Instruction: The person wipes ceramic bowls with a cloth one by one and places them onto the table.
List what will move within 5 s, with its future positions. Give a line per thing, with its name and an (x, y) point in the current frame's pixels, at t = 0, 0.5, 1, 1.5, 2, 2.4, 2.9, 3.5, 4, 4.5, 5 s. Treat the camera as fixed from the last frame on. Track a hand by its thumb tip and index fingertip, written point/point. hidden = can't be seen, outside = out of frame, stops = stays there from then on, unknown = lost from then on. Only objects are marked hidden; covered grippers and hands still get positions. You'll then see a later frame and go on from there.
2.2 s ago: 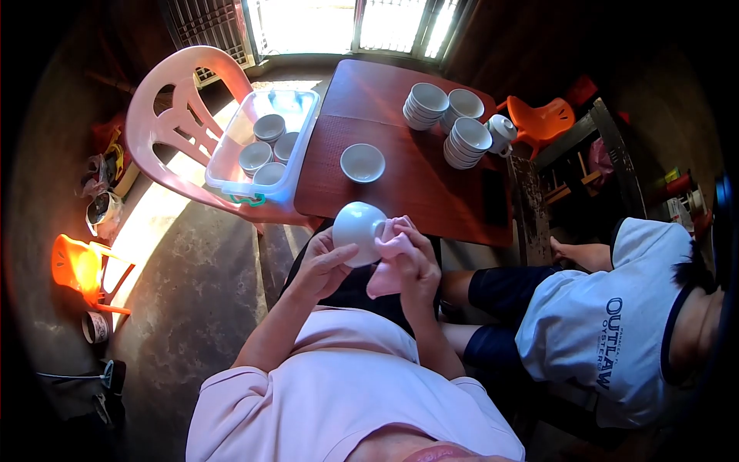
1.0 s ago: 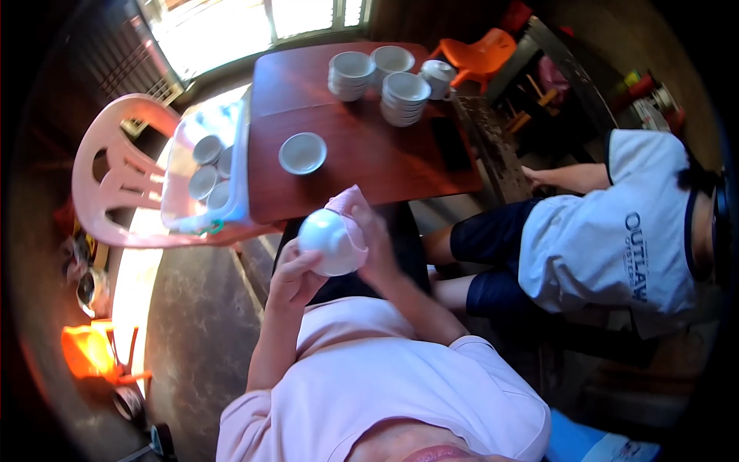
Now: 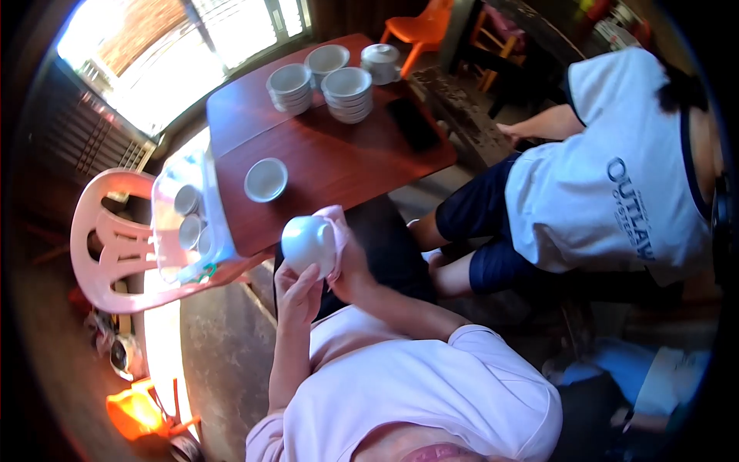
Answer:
white ceramic bowl: (308, 246) (331, 268) (334, 269) (323, 253) (296, 258) (312, 290) (300, 262) (312, 263) (322, 264) (302, 264) (280, 250)
pink cloth: (336, 234) (319, 241) (343, 243) (347, 235) (326, 249) (319, 273) (314, 237) (307, 279) (336, 244) (324, 241) (301, 254)
left hand: (310, 267)/(310, 243) (341, 297)/(341, 285) (342, 298)/(342, 283) (331, 293)/(334, 273) (284, 270)/(296, 246) (309, 290)/(317, 264) (291, 274)/(300, 256) (326, 296)/(326, 285) (335, 295)/(337, 282) (303, 281)/(311, 266) (265, 258)/(282, 241)
right hand: (340, 219)/(319, 218) (312, 250)/(299, 250) (344, 211)/(313, 226) (348, 216)/(320, 217) (345, 238)/(329, 220) (305, 257)/(291, 248) (315, 210)/(296, 217) (299, 273)/(295, 258) (321, 234)/(302, 236) (319, 225)/(303, 233) (298, 251)/(298, 220)

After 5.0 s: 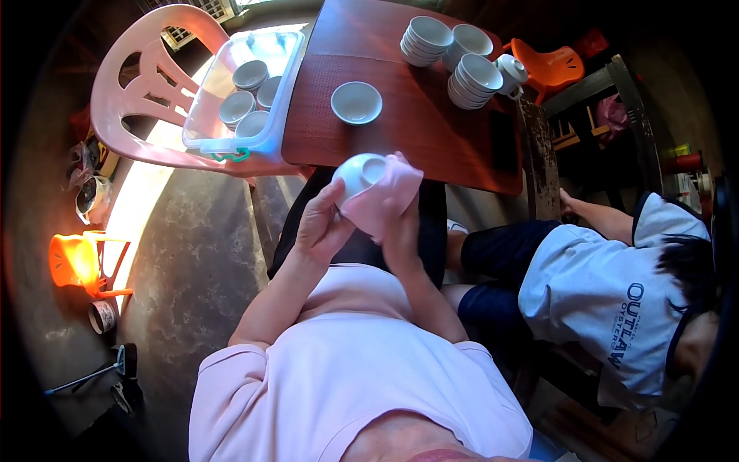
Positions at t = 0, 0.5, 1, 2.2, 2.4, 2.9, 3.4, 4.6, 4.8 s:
white ceramic bowl: (360, 180) (349, 178) (386, 192) (364, 189) (367, 195) (336, 206) (333, 199) (351, 206) (363, 210)
pink cloth: (385, 198) (378, 201) (413, 189) (408, 194) (395, 201) (329, 239) (327, 239) (339, 246) (380, 217)
left hand: (338, 179)/(359, 171) (351, 198)/(358, 186) (386, 231)/(391, 218) (330, 182)/(350, 160) (343, 183)/(358, 167) (328, 172)/(349, 179) (323, 166)/(347, 169) (350, 172)/(363, 180) (359, 185)/(368, 177)
right hand: (392, 195)/(395, 163) (360, 214)/(364, 190) (408, 171)/(387, 157) (415, 172)/(388, 165) (395, 189)/(385, 185) (319, 258)/(325, 214) (329, 248)/(327, 221) (340, 254)/(341, 229) (385, 209)/(367, 202)

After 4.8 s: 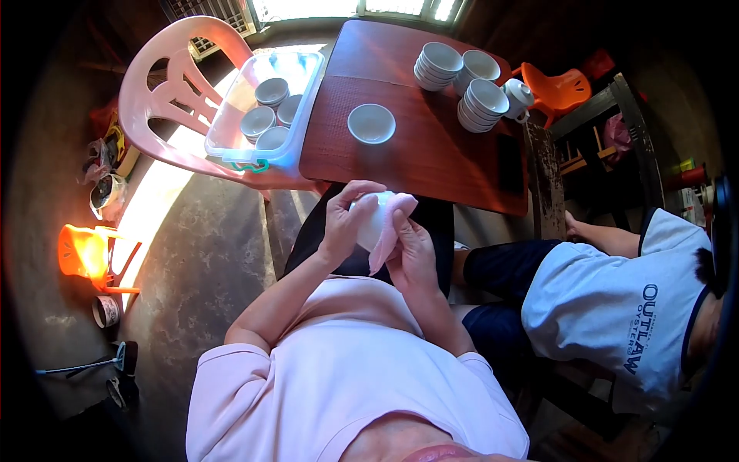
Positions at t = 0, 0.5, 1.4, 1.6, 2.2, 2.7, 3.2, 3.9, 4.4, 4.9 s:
white ceramic bowl: (374, 221) (369, 226) (368, 214) (358, 213) (371, 205) (365, 207) (365, 211) (362, 212) (373, 213) (388, 233)
pink cloth: (390, 228) (391, 228) (361, 235) (356, 241) (378, 220) (384, 222) (385, 222) (363, 251) (394, 239) (409, 195)
left hand: (371, 197)/(380, 191) (369, 218)/(379, 197) (362, 194)/(374, 193) (348, 190)/(367, 191) (360, 194)/(369, 183) (344, 184)/(366, 175) (370, 211)/(370, 186) (348, 206)/(365, 196) (353, 211)/(363, 183) (378, 243)/(386, 222)
right hand: (395, 219)/(379, 214) (391, 217)/(379, 214) (354, 248)/(352, 234) (352, 249)/(352, 237) (372, 219)/(366, 213) (376, 227)/(372, 222) (382, 222)/(374, 213) (357, 248)/(360, 236) (408, 228)/(399, 221) (412, 187)/(398, 199)

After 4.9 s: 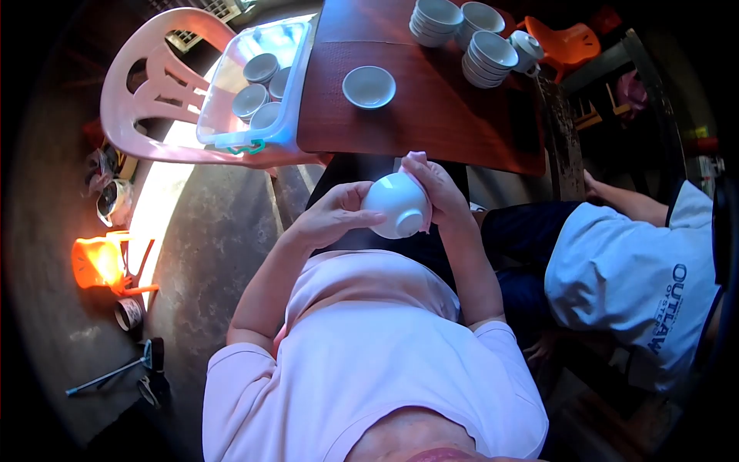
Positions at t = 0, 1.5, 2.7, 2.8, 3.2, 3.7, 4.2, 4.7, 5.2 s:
white ceramic bowl: (396, 206) (406, 211) (367, 155) (363, 151) (406, 186) (248, 53) (283, 76) (284, 78) hidden
pink cloth: (416, 162) (416, 172) (409, 178) (408, 181) (417, 166) (422, 195) (433, 189) stops
left hand: (385, 219)/(393, 194) (401, 204)/(412, 200) (366, 168)/(378, 149) (365, 173)/(377, 154) (395, 224)/(406, 216) (261, 75)/(257, 77) (286, 91)/(286, 96) (289, 96)/(287, 101) (301, 62)/(304, 54)
right hand: (419, 152)/(404, 166) (426, 156)/(405, 163) (413, 175)/(414, 144) (391, 185)/(406, 144) (418, 155)/(388, 154) (442, 164)/(413, 167) (454, 165)/(430, 163) (453, 162)/(430, 161) (462, 163)/(433, 155)

